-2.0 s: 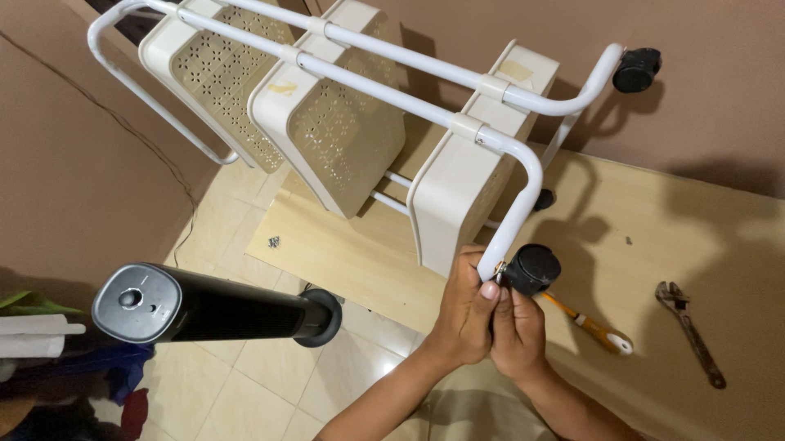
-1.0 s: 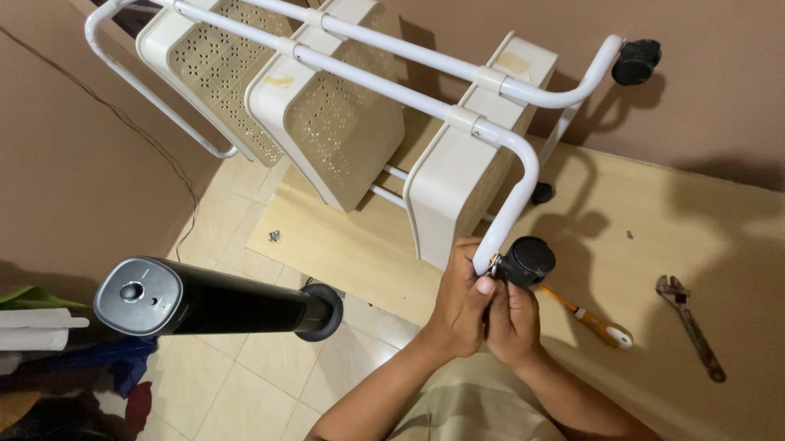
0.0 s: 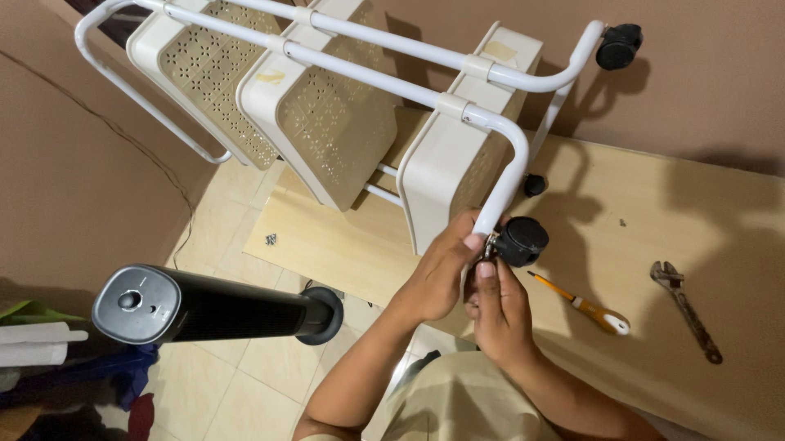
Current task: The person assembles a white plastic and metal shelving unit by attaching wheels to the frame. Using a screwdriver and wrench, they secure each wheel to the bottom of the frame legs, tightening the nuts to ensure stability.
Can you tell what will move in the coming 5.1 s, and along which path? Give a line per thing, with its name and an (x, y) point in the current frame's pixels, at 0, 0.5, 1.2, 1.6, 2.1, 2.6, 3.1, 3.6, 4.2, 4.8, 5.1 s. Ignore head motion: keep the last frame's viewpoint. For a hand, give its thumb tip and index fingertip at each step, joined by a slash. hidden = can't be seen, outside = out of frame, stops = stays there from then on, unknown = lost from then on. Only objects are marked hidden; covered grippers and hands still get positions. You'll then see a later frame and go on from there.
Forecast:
small open-ended wrench: (487, 257) hidden hidden hidden hidden hidden hidden (489, 268) (492, 285) (502, 323) (500, 328)
left hand: (472, 237)/(498, 222) (483, 248)/(493, 218) (487, 256)/(492, 223) (487, 252)/(488, 224) (480, 250)/(481, 226) (479, 250)/(483, 221) (483, 260)/(485, 227) (484, 266)/(488, 228) (474, 264)/(490, 242) (477, 265)/(489, 243) (455, 270)/(457, 229)
right hand: (487, 266)/(464, 258) (490, 262)/(469, 275) (491, 261)/(480, 266) (483, 255)/(481, 251) (483, 235)/(489, 227) (501, 216)/(515, 211) (489, 253)/(493, 248) (495, 275)/(478, 284) (491, 307)/(476, 315) (508, 327)/(483, 313) (517, 332)/(482, 311)

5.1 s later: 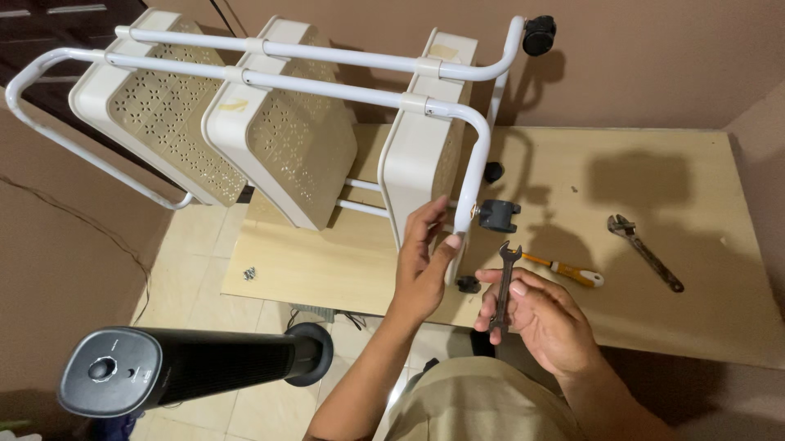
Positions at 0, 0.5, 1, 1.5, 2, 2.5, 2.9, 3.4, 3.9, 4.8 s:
white three-tier wheeled shelving cart: (300, 142) (291, 143) (291, 143) (291, 143) (291, 143) (288, 126) (282, 121) (287, 118) (295, 120) (312, 112)
small open-ended wrench: (504, 287) (483, 295) (462, 300) (441, 296) (569, 242) (577, 224) (566, 227) (570, 232) stops
left hand: (453, 240)/(447, 202) (446, 295)/(453, 268) (430, 296)/(442, 275) (424, 283)/(435, 285) (457, 264)/(454, 245) (474, 221)/(451, 193) (458, 216)/(439, 189) (453, 225)/(430, 200) (456, 228)/(432, 202) (464, 222)/(438, 193)
right hand: (520, 285)/(484, 275) (501, 301)/(465, 279) (478, 306)/(443, 288) (453, 316)/(430, 319) (561, 270)/(550, 266) (577, 233)/(582, 233) (569, 239)/(575, 238) (576, 221)/(581, 219) (574, 169)/(579, 173) (551, 216)/(551, 218)

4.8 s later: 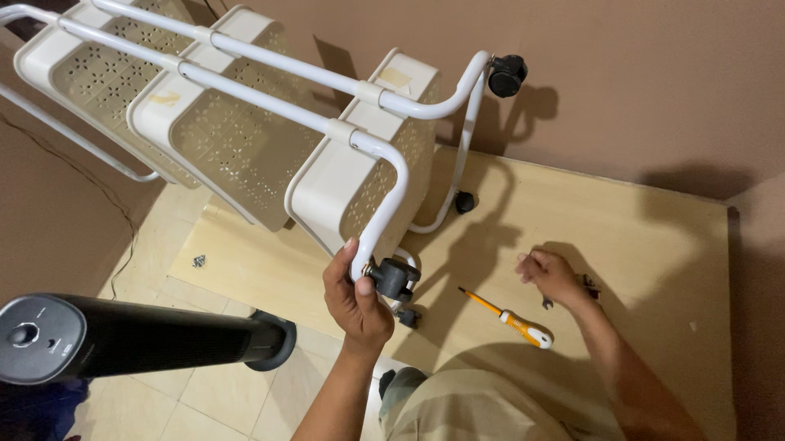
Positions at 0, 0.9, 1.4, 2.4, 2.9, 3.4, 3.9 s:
white three-tier wheeled shelving cart: (239, 137) (240, 148) (229, 160) (201, 176) (198, 152) (191, 144) (172, 166)
left hand: (364, 284)/(350, 245) (369, 276)/(382, 257) (305, 292)/(331, 265) (157, 169)/(92, 158) (171, 151)/(109, 139) (159, 141)/(116, 128) (135, 145)/(99, 132)
right hand: (521, 263)/(522, 264) (567, 289)/(583, 278) (478, 285)/(483, 264) (368, 307)/(373, 276) (367, 270)/(373, 291) (371, 288)/(383, 310) (372, 287)/(367, 299)

